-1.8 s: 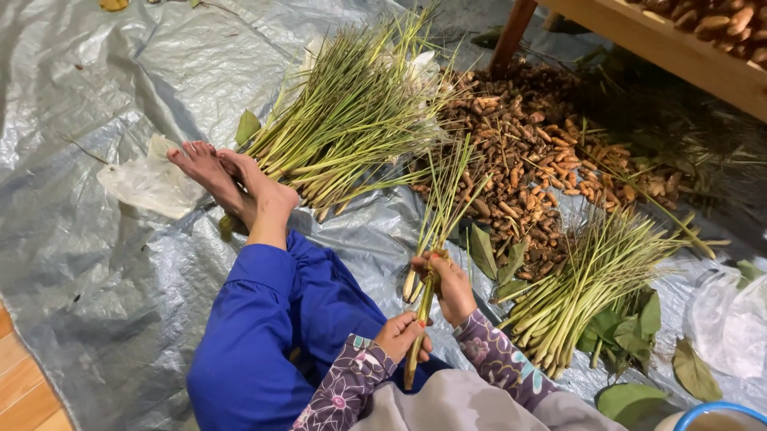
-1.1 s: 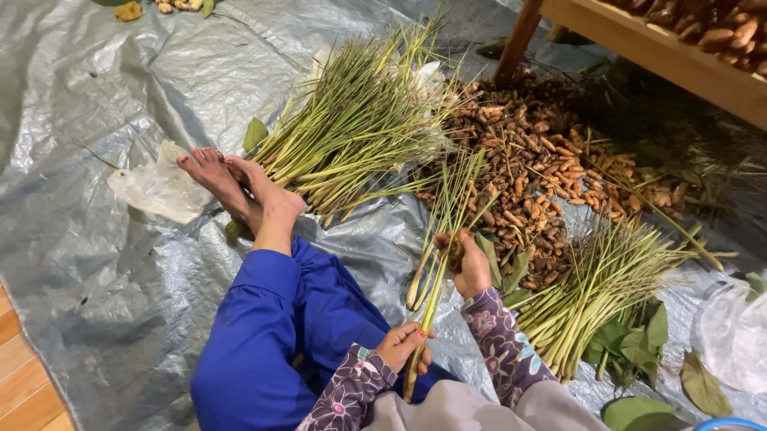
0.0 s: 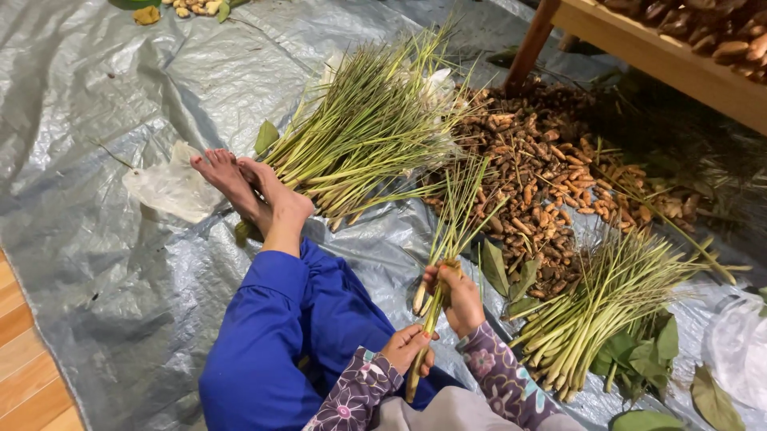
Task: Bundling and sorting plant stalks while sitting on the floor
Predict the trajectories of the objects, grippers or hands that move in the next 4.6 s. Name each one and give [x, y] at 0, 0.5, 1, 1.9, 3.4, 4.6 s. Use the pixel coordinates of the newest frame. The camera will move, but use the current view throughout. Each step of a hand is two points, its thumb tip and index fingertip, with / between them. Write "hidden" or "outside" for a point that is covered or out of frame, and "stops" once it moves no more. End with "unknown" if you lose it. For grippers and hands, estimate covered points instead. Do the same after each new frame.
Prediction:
small bunch of lemongrass stalks: [436, 302] [455, 284] [434, 262] [450, 274] [450, 266] [430, 293]
yellow-brown wiping rag: [446, 272] [472, 253] [426, 305] [456, 269] [451, 271] [442, 271]
left hand: [428, 333]/[435, 339] [425, 350]/[436, 345] [416, 324]/[422, 326] [427, 339]/[431, 336] [442, 351]/[425, 348] [416, 337]/[422, 333]
right hand: [443, 269]/[437, 265] [479, 242]/[469, 242] [442, 294]/[421, 301] [458, 257]/[449, 256] [443, 271]/[438, 270] [435, 267]/[426, 270]

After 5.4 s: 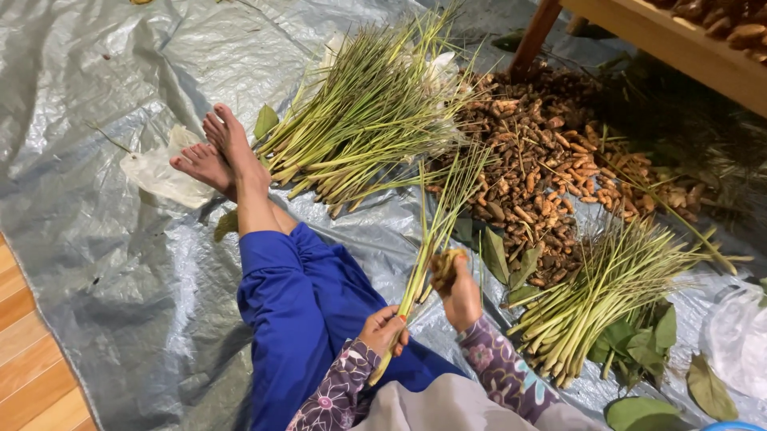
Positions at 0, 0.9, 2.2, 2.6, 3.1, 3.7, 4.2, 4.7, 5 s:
small bunch of lemongrass stalks: [415, 285] [436, 289] [440, 286] [444, 284] [423, 282] [432, 284] [437, 281] [418, 282] [421, 279]
yellow-brown wiping rag: [446, 268] [455, 251] [459, 250] [466, 240] [474, 251] [451, 254] [475, 240] [469, 248] [422, 285]
left hand: [404, 316]/[412, 314] [416, 331]/[427, 330] [415, 332]/[428, 329] [415, 333]/[428, 330] [402, 314]/[410, 310] [418, 323]/[416, 304] [416, 327]/[415, 310] [405, 315]/[403, 299] [410, 313]/[409, 294]
right hand: [462, 258]/[445, 256] [462, 238]/[450, 241] [467, 236]/[452, 238] [474, 225]/[456, 227] [502, 244]/[479, 236] [447, 252]/[434, 247] [478, 228]/[475, 228] [494, 240]/[474, 231] [424, 280]/[408, 278]

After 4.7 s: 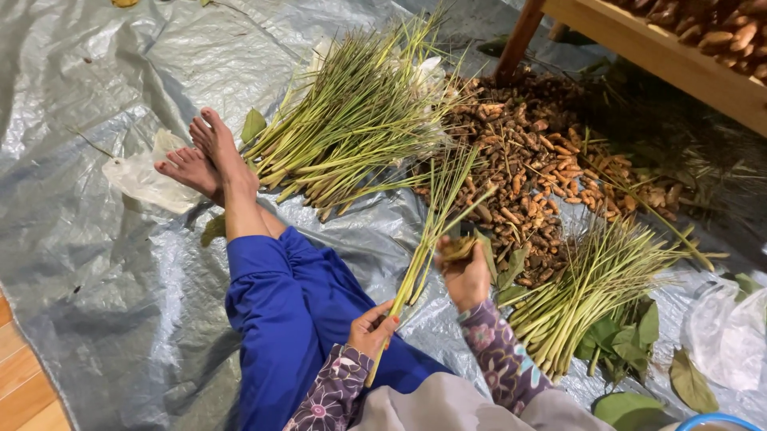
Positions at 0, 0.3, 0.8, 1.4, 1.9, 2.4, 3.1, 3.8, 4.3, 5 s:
small bunch of lemongrass stalks: [409, 285] [411, 283] [417, 285] [406, 278] [412, 274] [419, 276] [428, 271] [404, 265] [419, 266] [407, 260]
yellow-brown wiping rag: [458, 250] [412, 289] [428, 264] [434, 269] [409, 286] [427, 256] [453, 240] [400, 293] [421, 260] [410, 282]
left hand: [396, 319]/[393, 302] [401, 317]/[399, 297] [406, 323]/[404, 305] [400, 313]/[395, 296] [404, 315]/[400, 294] [409, 321]/[404, 299] [404, 324]/[409, 307] [390, 307]/[398, 302] [405, 315]/[409, 329] [396, 309]/[405, 315]
right hand: [483, 243]/[463, 234] [414, 283]/[398, 281] [429, 256]/[419, 256] [453, 257]/[435, 251] [403, 282]/[392, 286] [426, 248]/[418, 249] [458, 225]/[443, 226] [400, 291]/[384, 294] [415, 259]/[403, 263] [426, 269]/[405, 265]

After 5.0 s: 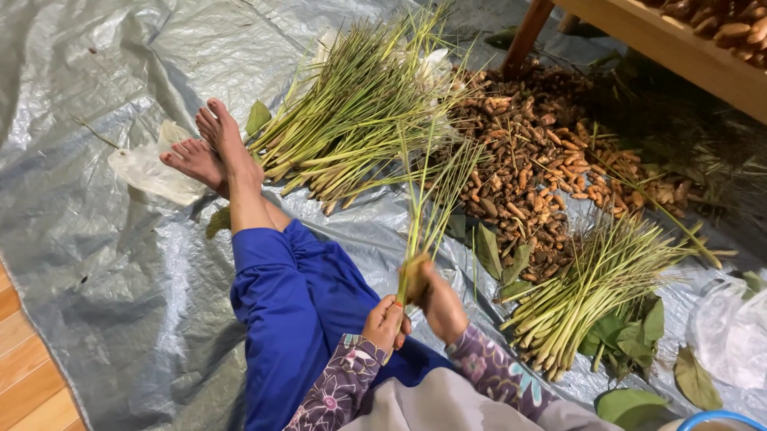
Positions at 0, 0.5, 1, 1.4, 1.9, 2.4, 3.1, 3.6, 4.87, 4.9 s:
small bunch of lemongrass stalks: [411, 254] [435, 244] [421, 236] [421, 242] [430, 238] [435, 239] [419, 242] [437, 244] [425, 268] [425, 267]
yellow-brown wiping rag: [415, 277] [437, 248] [433, 267] [413, 288] [425, 262] [436, 246] [412, 287] [435, 253] [432, 247] [433, 246]
left hand: [400, 303]/[408, 309] [407, 317]/[413, 318] [402, 307]/[405, 303] [407, 308]/[414, 305] [411, 318]/[416, 321] [416, 325]/[417, 331] [404, 314]/[413, 312] [416, 333]/[420, 337] [409, 329]/[414, 326] [409, 330]/[414, 327]
right hand: [430, 263]/[409, 259] [433, 246]/[418, 248] [444, 258]/[434, 254] [405, 280]/[398, 279] [417, 260]/[413, 261] [434, 239]/[426, 238] [406, 285]/[401, 282] [430, 251]/[416, 251] [425, 245]/[420, 243] [426, 244]/[421, 242]

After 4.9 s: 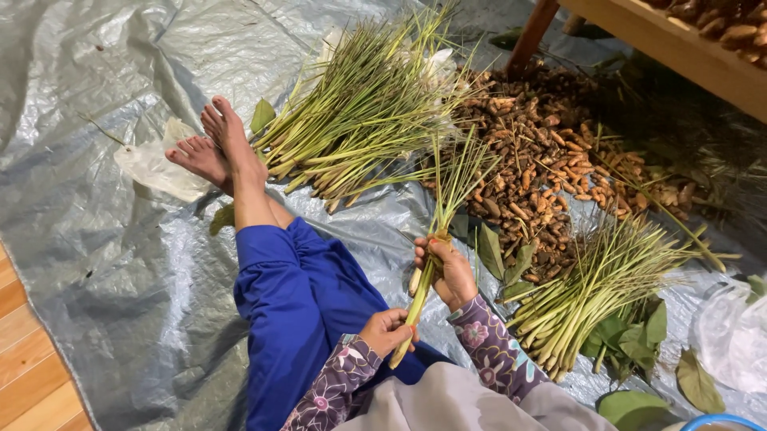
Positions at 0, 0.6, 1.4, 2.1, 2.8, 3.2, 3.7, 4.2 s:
small bunch of lemongrass stalks: [429, 266] [419, 260] [431, 274] [427, 264] [440, 272] [444, 274] [441, 269] [427, 264]
yellow-brown wiping rag: [437, 244] [446, 246] [437, 257] [428, 273] [454, 242] [467, 236] [468, 236] [425, 272]
left hand: [413, 328]/[418, 325] [409, 314]/[416, 310] [418, 327]/[424, 325] [413, 319]/[418, 318] [413, 335]/[416, 337] [411, 339]/[414, 341] [399, 331]/[407, 334] [400, 316]/[406, 321]
right hand: [431, 243]/[426, 240] [469, 235]/[449, 230] [434, 252]/[428, 248] [430, 261]/[419, 262] [454, 234]/[446, 230] [468, 223]/[461, 220] [487, 220]/[465, 217] [429, 260]/[413, 260]

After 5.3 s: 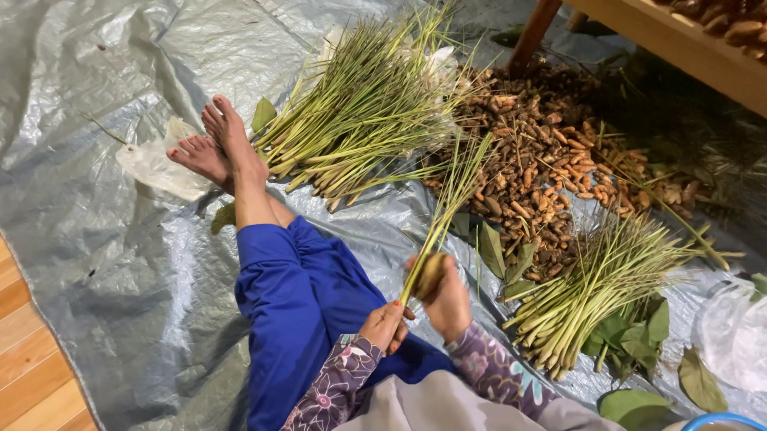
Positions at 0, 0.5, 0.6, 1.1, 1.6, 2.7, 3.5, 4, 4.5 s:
small bunch of lemongrass stalks: [423, 257] [429, 257] [432, 257] [432, 255] [423, 252] [417, 234] [426, 239] [435, 240] [427, 239]
yellow-brown wiping rag: [429, 275] [427, 263] [435, 253] [447, 239] [412, 283] [436, 246] [418, 269] [436, 251] [428, 273]
left hand: [399, 300]/[410, 319] [400, 304]/[409, 331] [402, 307]/[410, 335] [398, 304]/[409, 330] [397, 296]/[407, 320] [403, 309]/[408, 303] [411, 314]/[418, 317] [417, 318]/[424, 322] [415, 308]/[423, 308]
right hand: [454, 256]/[419, 255] [422, 262]/[418, 253] [431, 249]/[426, 243] [455, 229]/[439, 230] [407, 278]/[401, 269] [456, 232]/[441, 226] [412, 269]/[408, 260] [442, 240]/[425, 241] [443, 261]/[411, 266]

